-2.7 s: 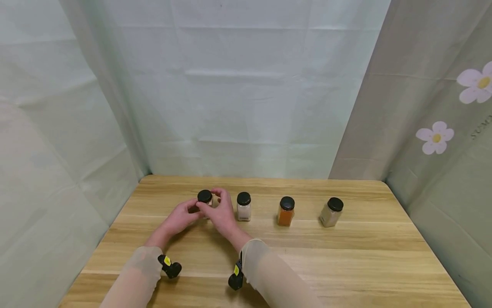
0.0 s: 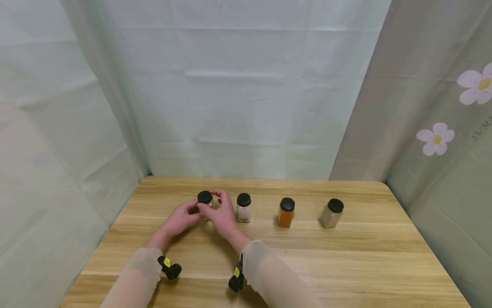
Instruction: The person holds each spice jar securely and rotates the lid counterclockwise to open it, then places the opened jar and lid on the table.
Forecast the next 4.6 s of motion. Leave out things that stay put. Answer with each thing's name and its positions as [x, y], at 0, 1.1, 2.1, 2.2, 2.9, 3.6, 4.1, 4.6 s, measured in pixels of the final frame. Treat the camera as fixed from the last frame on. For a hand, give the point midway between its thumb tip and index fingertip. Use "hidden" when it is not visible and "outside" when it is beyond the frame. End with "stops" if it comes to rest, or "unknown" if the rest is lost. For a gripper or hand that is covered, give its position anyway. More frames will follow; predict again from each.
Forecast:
black jar lid: [204, 197] [205, 197] [205, 196] [205, 196] [205, 195] [206, 194] [204, 198] [199, 208]
right hand: [196, 198] [196, 197] [195, 198] [196, 198] [194, 197] [195, 194] [193, 198] [189, 210]

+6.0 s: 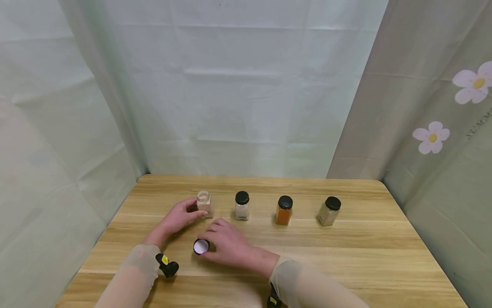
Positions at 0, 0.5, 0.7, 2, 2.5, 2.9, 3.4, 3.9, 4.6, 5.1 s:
left hand: [197, 205] [197, 205] [197, 205] [197, 205] [192, 199] [176, 187] [179, 184] [207, 196] [230, 199] [231, 200]
right hand: [190, 249] [192, 251] [191, 251] [191, 241] [203, 228] [218, 218] [234, 204] [240, 199] [239, 194] [236, 195]

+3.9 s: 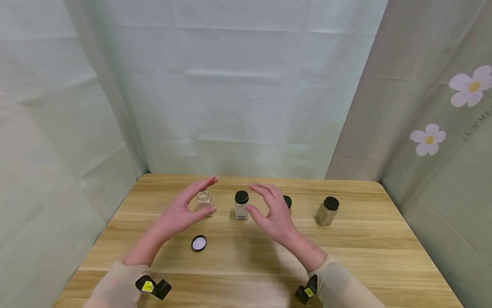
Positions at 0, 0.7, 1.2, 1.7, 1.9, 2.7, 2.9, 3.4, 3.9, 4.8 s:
left hand: [207, 195] [230, 198] [231, 199] [233, 201] stops

